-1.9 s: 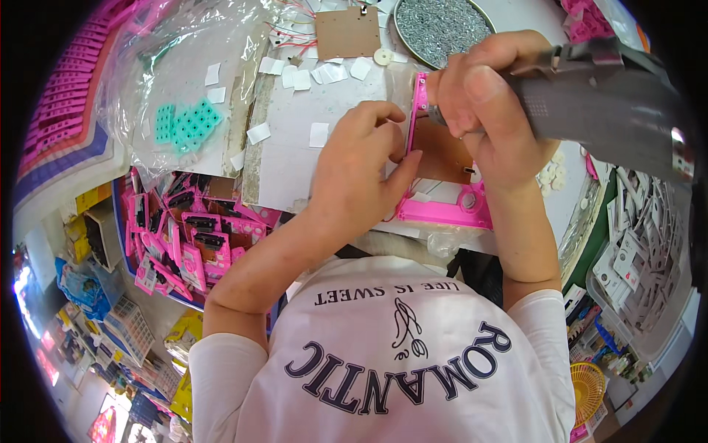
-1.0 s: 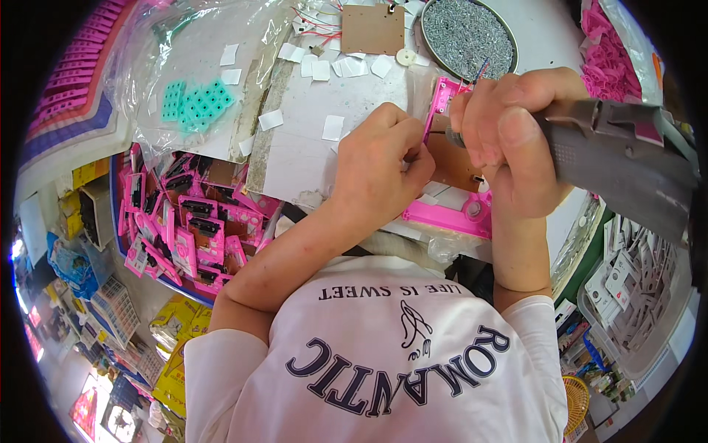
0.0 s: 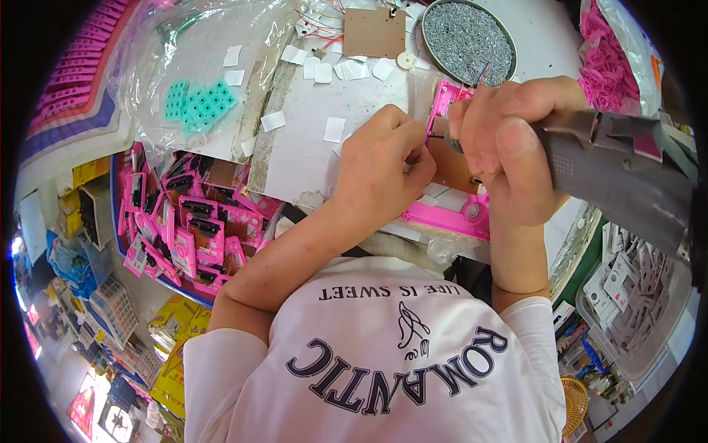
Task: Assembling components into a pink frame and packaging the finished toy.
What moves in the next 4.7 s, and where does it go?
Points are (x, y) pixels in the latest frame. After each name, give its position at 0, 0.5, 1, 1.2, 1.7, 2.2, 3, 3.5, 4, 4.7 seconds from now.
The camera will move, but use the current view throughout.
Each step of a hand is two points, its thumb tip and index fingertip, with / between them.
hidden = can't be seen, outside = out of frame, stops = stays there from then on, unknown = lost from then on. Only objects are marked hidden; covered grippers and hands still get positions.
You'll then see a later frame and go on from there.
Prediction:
gray electric screwdriver: (597, 161) (636, 232) (636, 245) (635, 249) (625, 245) (622, 236) (603, 85) (640, 120) (663, 148) (659, 196)
left hand: (420, 156)/(419, 150) (446, 167)/(430, 175) (451, 188)/(441, 195) (455, 196)/(449, 198) (387, 196)/(384, 199) (385, 207)/(391, 200) (395, 210)/(381, 215) (398, 210)/(391, 212) (398, 219)/(402, 210) (403, 219)/(405, 213)
right hand: (503, 121)/(508, 100) (627, 238)/(628, 194) (623, 258)/(625, 210) (621, 255)/(624, 208) (617, 239)/(617, 192) (605, 239)/(607, 190) (470, 206)/(475, 176) (453, 198)/(439, 168) unknown

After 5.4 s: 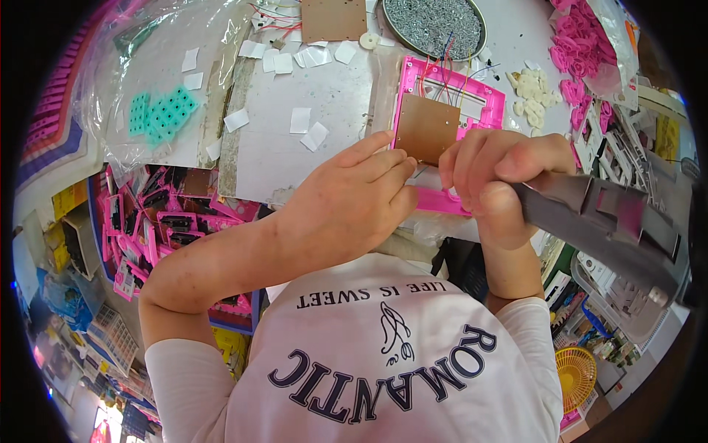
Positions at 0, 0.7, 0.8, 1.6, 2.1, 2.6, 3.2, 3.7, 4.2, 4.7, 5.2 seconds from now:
gray electric screwdriver: (586, 224) (614, 240) (611, 235) (575, 122) (623, 94) stops
small copper-colored component with wires: hidden hidden hidden hidden hidden (401, 179) (421, 172) (420, 155) (422, 149) (427, 149) (426, 154)
left hand: (388, 209)/(396, 195) (418, 186)/(410, 180) (416, 184)/(408, 176) (409, 203)/(405, 152) (367, 215)/(358, 208) (395, 196)/(384, 190) (403, 191)/(421, 184) (408, 158)/(409, 149) (410, 160)/(412, 152) (413, 154)/(414, 151) (402, 158)/(408, 152)
right hand: (468, 194)/(505, 168) (577, 289)/(594, 214) (576, 279)/(585, 206) (429, 87)/(455, 72) (491, 120)/(528, 79) (437, 194)/(439, 190) (434, 177)/(426, 157) (433, 158)/(433, 150) (432, 155)/(434, 151) stops

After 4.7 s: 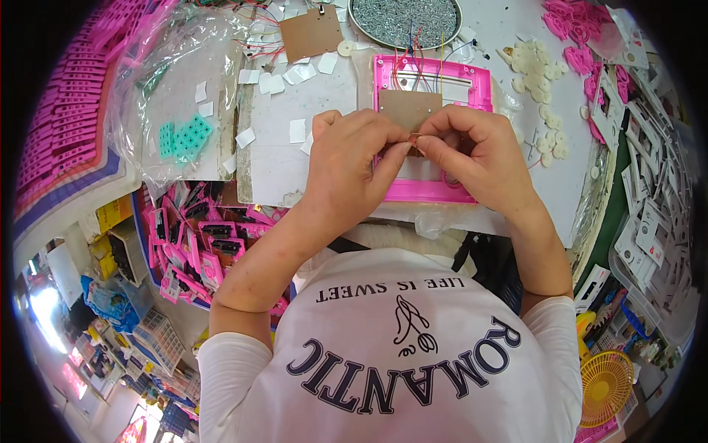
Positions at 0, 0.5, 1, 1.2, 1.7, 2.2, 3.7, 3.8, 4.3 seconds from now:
small copper-colored component with wires: (414, 141) (412, 146) (412, 145) (418, 149) (409, 150) (418, 154) hidden hidden hidden
left hand: (402, 148)/(400, 145) (391, 153)/(391, 146) (403, 157)/(400, 150) (411, 157)/(406, 152) (392, 160)/(387, 149) (408, 163)/(407, 155) (395, 168)/(394, 160) stops
right hand: (422, 143)/(424, 143) (423, 143)/(423, 142) (422, 146)/(423, 132) (426, 159)/(426, 147) (423, 162)/(421, 150) (428, 164)/(425, 150) (415, 187)/(408, 173) (416, 188)/(408, 173) (420, 191)/(410, 174)

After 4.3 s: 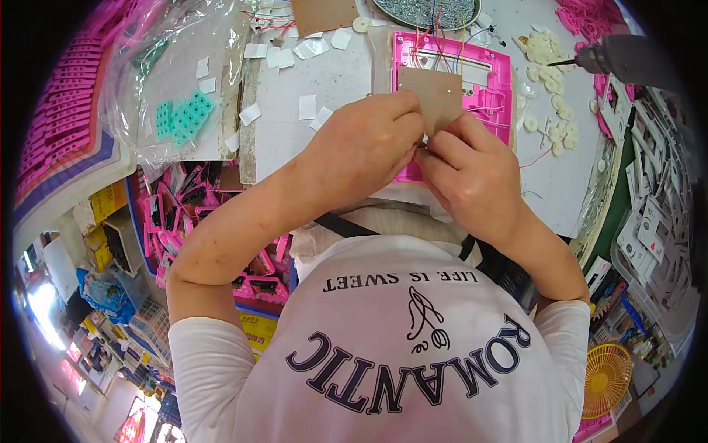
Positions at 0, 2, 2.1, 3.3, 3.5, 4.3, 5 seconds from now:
small copper-colored component with wires: hidden (440, 129) (442, 131) (414, 142) (410, 141) hidden hidden
left hand: (407, 148)/(407, 139) (425, 150)/(426, 145) (426, 152)/(427, 147) (403, 181)/(416, 176) (398, 181)/(410, 175) (439, 219)/(471, 185) (446, 216)/(475, 185)
right hand: (435, 173)/(425, 155) (466, 174)/(459, 126) (467, 166)/(462, 116) (475, 190)/(490, 184) (473, 190)/(485, 183) (493, 215)/(488, 186) (443, 62)/(461, 65)

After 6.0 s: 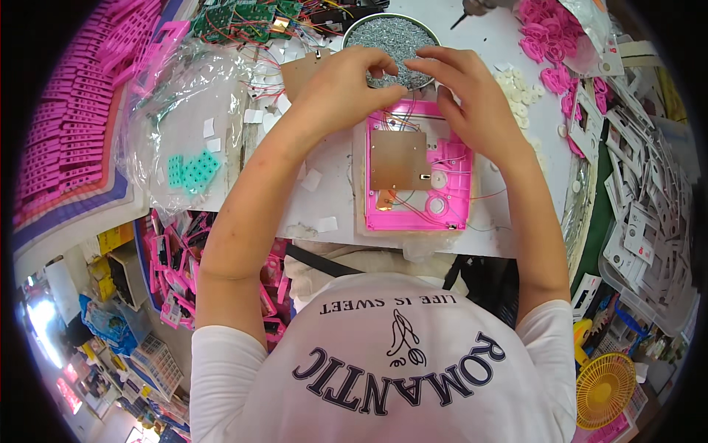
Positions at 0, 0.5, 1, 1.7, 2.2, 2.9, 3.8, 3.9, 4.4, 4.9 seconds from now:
bunch of thin colored wires: (400, 91) (403, 117) (410, 128) (434, 119) (432, 154) (434, 143) (414, 134) (405, 131) (433, 143) (433, 144)
left hand: (397, 88)/(386, 76) (376, 119)/(372, 116) (394, 107)/(390, 101) (417, 121)/(416, 117) (424, 139)/(425, 133) (422, 136)/(418, 129) (386, 140)/(379, 132) (364, 137)/(358, 129) (421, 143)/(423, 137) (426, 135)/(423, 133)
right hand: (437, 94)/(416, 73) (441, 115)/(442, 107) (446, 150)/(448, 144) (444, 141)/(451, 138) (438, 179)/(440, 172) (446, 168)/(450, 162) (446, 157)/(447, 150) (446, 157)/(447, 150) (443, 152)/(443, 144) (449, 173)/(440, 152)

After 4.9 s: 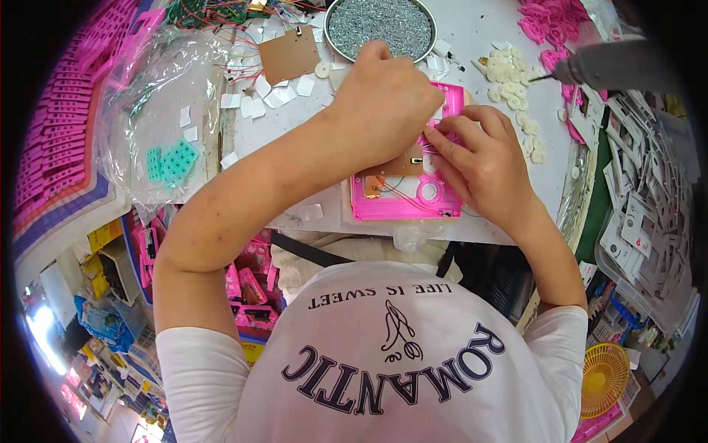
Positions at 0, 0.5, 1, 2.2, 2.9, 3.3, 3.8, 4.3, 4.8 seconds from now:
bunch of thin colored wires: (426, 125) (405, 114) (382, 103) hidden hidden hidden (393, 102) (391, 104) hidden
black plastic holder: hidden hidden hidden hidden outside outside (485, 179) (411, 124) (416, 117)
left hand: (419, 116)/(415, 114) (430, 112)/(440, 105) (383, 68)/(369, 59) (392, 122)/(393, 115) (391, 152)/(390, 140) (394, 137)/(398, 126) (381, 110)/(380, 100) (379, 112)/(377, 105) (385, 112)/(388, 103)
right hand: (443, 157)/(434, 134) (434, 161)/(426, 123) (439, 158)/(430, 125) (509, 48)/(508, 21) outside outside (468, 205)/(461, 131) (436, 146)/(424, 95) (430, 143)/(421, 93)

